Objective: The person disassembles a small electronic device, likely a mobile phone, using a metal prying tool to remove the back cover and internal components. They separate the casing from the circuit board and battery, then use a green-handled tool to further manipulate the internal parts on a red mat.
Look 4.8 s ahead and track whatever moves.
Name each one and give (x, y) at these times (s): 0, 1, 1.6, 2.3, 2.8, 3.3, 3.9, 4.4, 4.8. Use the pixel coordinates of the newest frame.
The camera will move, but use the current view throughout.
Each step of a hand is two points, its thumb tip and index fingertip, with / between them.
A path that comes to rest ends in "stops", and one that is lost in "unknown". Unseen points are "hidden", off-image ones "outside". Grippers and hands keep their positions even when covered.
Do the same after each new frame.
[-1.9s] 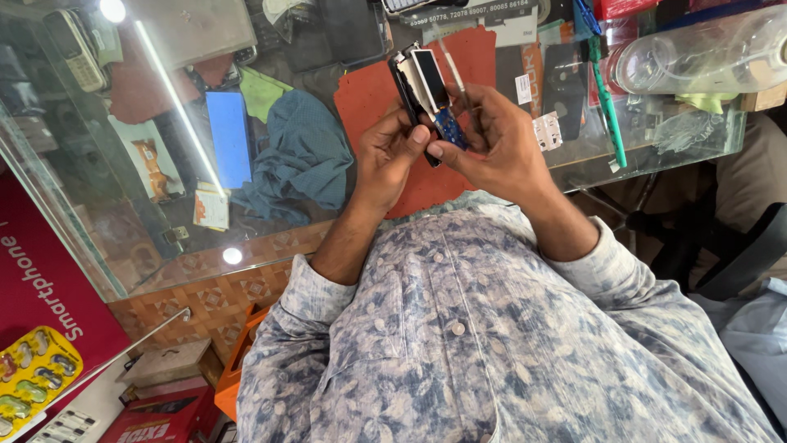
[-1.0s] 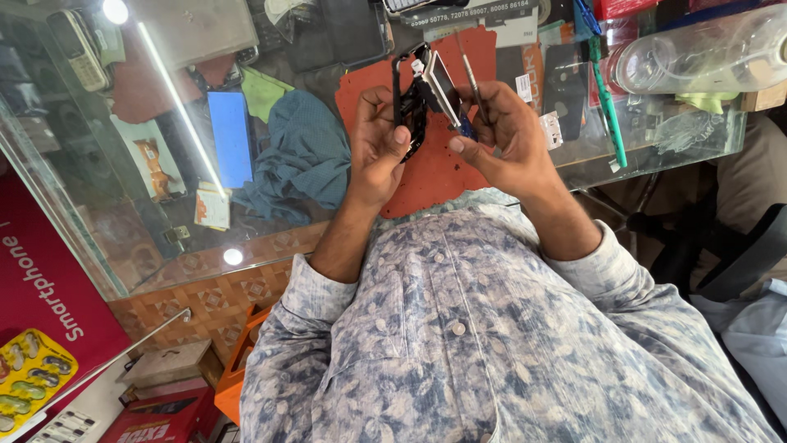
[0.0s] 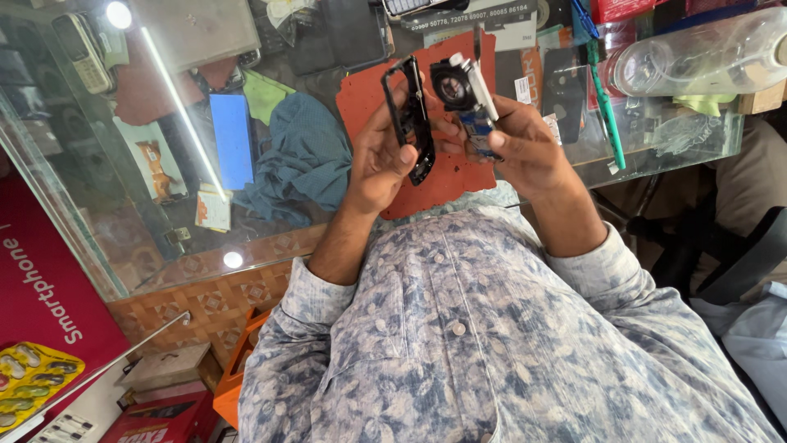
black phone casing frame: (409, 121) hidden (448, 79) stops
blue phone circuit board with screen: (471, 106) (462, 115) (432, 126) (480, 168) (503, 134) (487, 142) (466, 125) (495, 97) (489, 98)
metal prying tool: (478, 62) (485, 62) (532, 46) (575, 57) stops
clear plastic spray bottle: (701, 58) (701, 58) (701, 58) (701, 58) (701, 58) (701, 58) (701, 58) (613, 121) (539, 151)
left hand: (415, 151)/(416, 82) (441, 107)/(427, 60) (407, 125)/(380, 76) (442, 173)/(433, 156) (497, 206)/(490, 100) (494, 166)/(489, 110) (469, 145)/(455, 99) (489, 132)/(486, 71) (483, 137)/(480, 70)
right hand: (491, 138)/(466, 116) (506, 115)/(458, 125) (530, 88)/(533, 67) (563, 123)/(514, 112) (539, 116)/(538, 95) (513, 115)/(507, 103) (689, 87)/outside (584, 137)/(650, 73) (515, 156)/(538, 60)

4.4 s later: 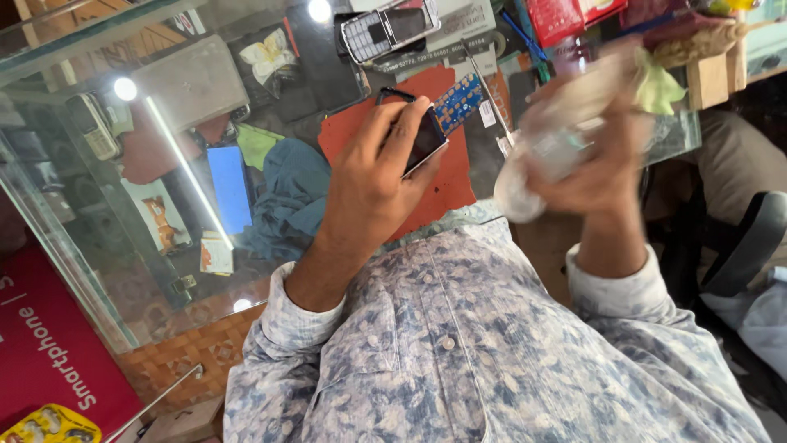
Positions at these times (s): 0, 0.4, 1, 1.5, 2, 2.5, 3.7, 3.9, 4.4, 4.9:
blue phone circuit board with screen: (438, 121) (433, 122) (432, 123) (435, 125) (429, 155) (433, 163) stops
clear plastic spray bottle: (566, 133) (497, 167) (498, 166) (505, 171) (695, 74) (629, 63) stops
green toothbrush: (544, 74) (544, 74) (544, 74) (544, 74) (544, 74) (544, 74) (445, 164) (436, 154) (457, 158) (457, 135)
left hand: (441, 152)/(423, 99) (436, 157)/(418, 99) (436, 156)/(418, 100) (442, 157)/(421, 101) (441, 175)/(419, 139) (442, 179)/(421, 150) stops
right hand: (536, 149)/(574, 87) (471, 172)/(469, 85) (471, 166)/(470, 85) (474, 176)/(473, 89) (655, 82)/outside (602, 122)/(614, 115) (474, 197)/(453, 161) (468, 189)/(446, 155) (485, 200)/(466, 159) (482, 181)/(466, 142)

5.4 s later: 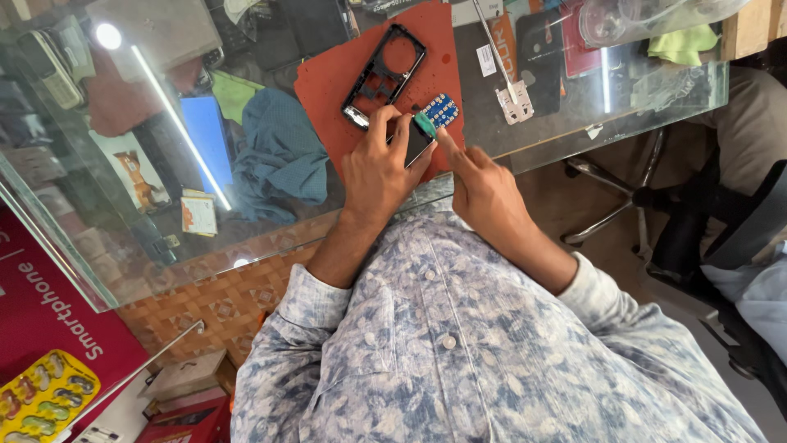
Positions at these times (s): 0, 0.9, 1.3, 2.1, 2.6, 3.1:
blue phone circuit board with screen: (424, 128) (425, 130) (425, 139) (433, 166) stops
clear plastic spray bottle: (652, 12) (652, 12) (652, 12) outside (527, 190) (517, 178)
green toothbrush: (430, 130) (459, 118) (547, 39) (581, 60) stops
left hand: (434, 143)/(406, 116) (436, 148)/(410, 119) (438, 148)/(420, 136) (413, 168)/(444, 175) (423, 181)/(447, 179) (430, 176)/(455, 160)
right hand: (463, 173)/(441, 128) (485, 165)/(471, 119) (562, 100)/(556, 41) (676, 15)/outside (523, 211)/(490, 112) (510, 197)/(477, 104)

